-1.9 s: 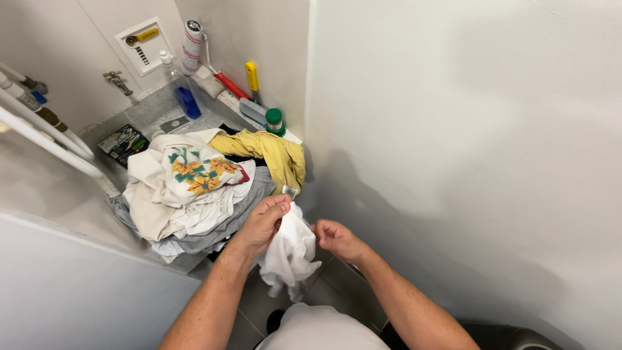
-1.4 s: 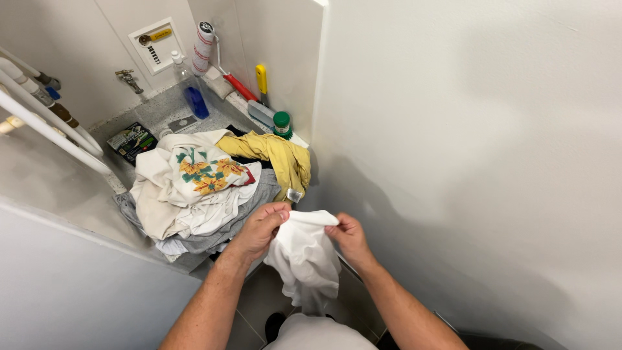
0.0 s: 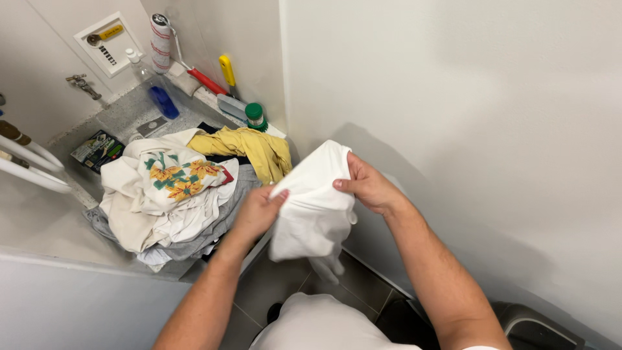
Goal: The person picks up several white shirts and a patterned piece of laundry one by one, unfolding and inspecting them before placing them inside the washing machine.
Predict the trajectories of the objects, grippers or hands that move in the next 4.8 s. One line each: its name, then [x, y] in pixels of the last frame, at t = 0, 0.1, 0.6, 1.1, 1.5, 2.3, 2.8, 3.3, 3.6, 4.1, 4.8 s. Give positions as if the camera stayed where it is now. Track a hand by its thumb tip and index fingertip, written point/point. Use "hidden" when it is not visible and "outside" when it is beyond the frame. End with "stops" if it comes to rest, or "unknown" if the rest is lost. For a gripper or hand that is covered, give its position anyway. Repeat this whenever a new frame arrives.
white shirt: [313, 206] [312, 206] [301, 199] [302, 196] [306, 210] [313, 229] [332, 218] [325, 239] [326, 230] [342, 183] [349, 189]
left hand: [288, 194]/[290, 198] [279, 189]/[278, 194] [254, 161]/[258, 162] [228, 158]/[235, 157] [245, 188]/[253, 189] [258, 200]/[265, 198] [308, 192]/[319, 182] [321, 181]/[322, 186] [321, 163]/[329, 172] [357, 219]/[346, 181] [317, 220]/[319, 210]
right hand: [334, 183]/[329, 151] [338, 181]/[333, 151] [347, 209]/[342, 168] [373, 180]/[379, 171] [384, 193]/[386, 183] [390, 197]/[392, 195] [344, 180]/[339, 179] [306, 196]/[327, 161] [307, 221]/[304, 190] [321, 186]/[331, 162] [346, 178]/[354, 145]

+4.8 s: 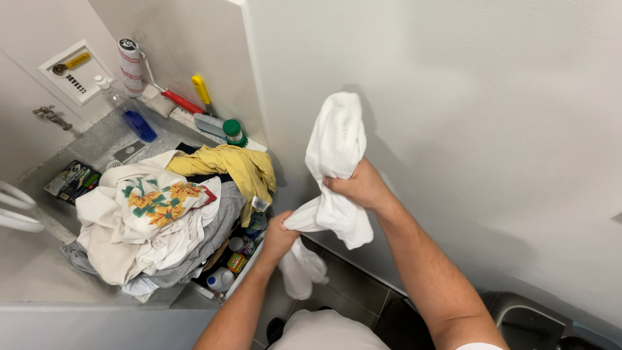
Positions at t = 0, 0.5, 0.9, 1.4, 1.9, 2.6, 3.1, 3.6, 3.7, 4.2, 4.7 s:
white shirt: [330, 194] [312, 214] [315, 209] [306, 201] [375, 210] [560, 330] outside outside outside outside outside
left hand: [302, 229]/[304, 219] [311, 220]/[303, 197] [297, 223]/[298, 207] [333, 208]/[319, 201] [374, 180]/[395, 187] [582, 282]/[583, 272] outside outside outside outside outside
right hand: [325, 185]/[330, 152] [302, 244]/[308, 202] [338, 222]/[328, 200] [312, 242]/[341, 181] [355, 259]/[369, 234] outside outside outside outside unknown

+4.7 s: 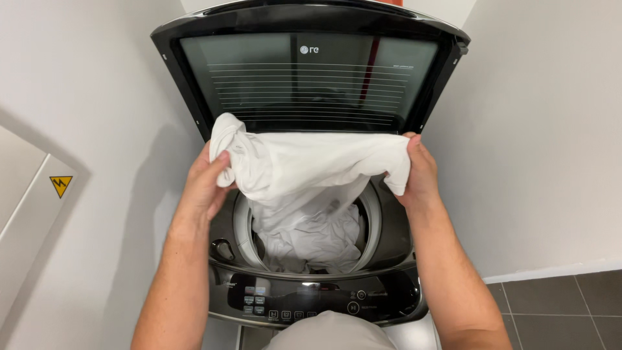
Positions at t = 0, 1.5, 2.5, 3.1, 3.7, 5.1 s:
white shirt: [306, 170] [308, 189] [294, 196] [293, 187] [299, 231] [314, 225]
left hand: [229, 151]/[230, 135] [264, 143]/[276, 138] [253, 166]/[248, 147] [223, 162]/[221, 151] [244, 216]/[256, 205] [274, 229]/[278, 218]
right hand: [419, 135]/[402, 143] [351, 163]/[352, 171] [365, 166]/[355, 160] [393, 161]/[384, 159] [382, 189]/[374, 186] [358, 232]/[354, 226]

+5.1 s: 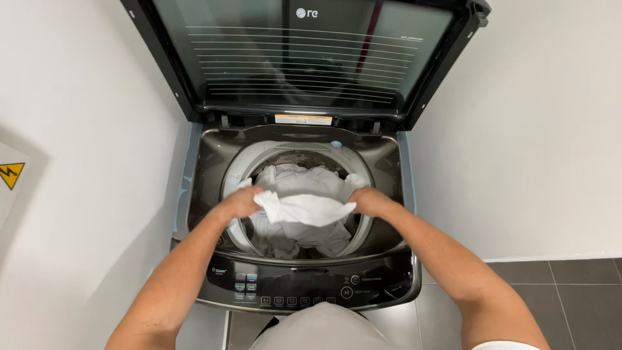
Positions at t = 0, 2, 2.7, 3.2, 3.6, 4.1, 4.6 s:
left hand: [264, 212]/[267, 200] [304, 333]/[302, 333] outside outside outside outside outside
right hand: [350, 214]/[346, 208] outside outside outside outside outside outside

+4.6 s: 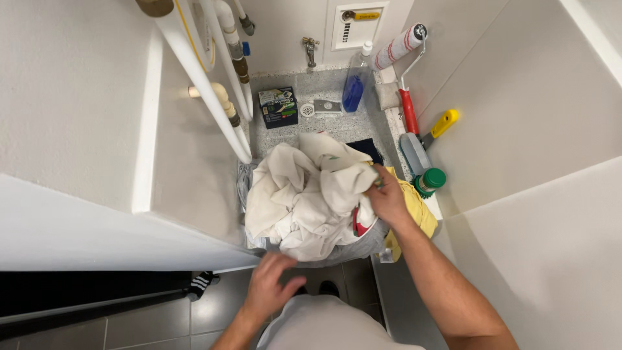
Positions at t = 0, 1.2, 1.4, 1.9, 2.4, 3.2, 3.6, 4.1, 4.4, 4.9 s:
white floral-patterned cloth: [335, 185] [356, 163] [317, 158] [345, 198] [377, 220] [440, 313] [393, 347] outside outside outside
left hand: [305, 280]/[296, 264] [293, 158]/[304, 165] [255, 143]/[268, 148] [324, 233]/[321, 229] [321, 229]/[328, 221] [354, 286]/[358, 285] [316, 294]/[320, 280] outside/[329, 342] outside [249, 346]/[243, 331]
right hand: [366, 187]/[359, 173] [421, 145]/[408, 144] [439, 143]/[426, 150] [369, 197]/[365, 184] [411, 234]/[412, 216] outside/[514, 318] outside outside outside/[357, 349] outside/[365, 345]

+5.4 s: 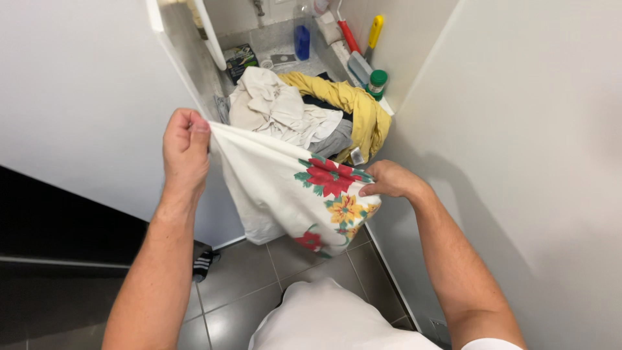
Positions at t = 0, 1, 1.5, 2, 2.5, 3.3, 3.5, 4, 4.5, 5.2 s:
white floral-patterned cloth: [292, 190] [345, 206] [320, 189] [313, 187] [322, 205] [349, 164] [347, 165] [373, 184] [362, 177] [356, 201]
left hand: [198, 118]/[199, 125] [324, 170]/[326, 159] [325, 160]/[327, 150] [303, 156]/[304, 146] [325, 174]/[325, 164] [321, 101]/[325, 100] [307, 94]/[314, 100] [331, 134]/[326, 130] [363, 171]/[363, 174] [325, 165]/[330, 156]
right hand: [362, 193]/[370, 189] [355, 165]/[357, 152] [378, 170]/[356, 139] [399, 200]/[356, 133] [352, 165]/[352, 161] [370, 185]/[371, 180] [378, 187]/[380, 181] [401, 160]/[403, 154] [379, 158]/[435, 139] [393, 172]/[383, 163]

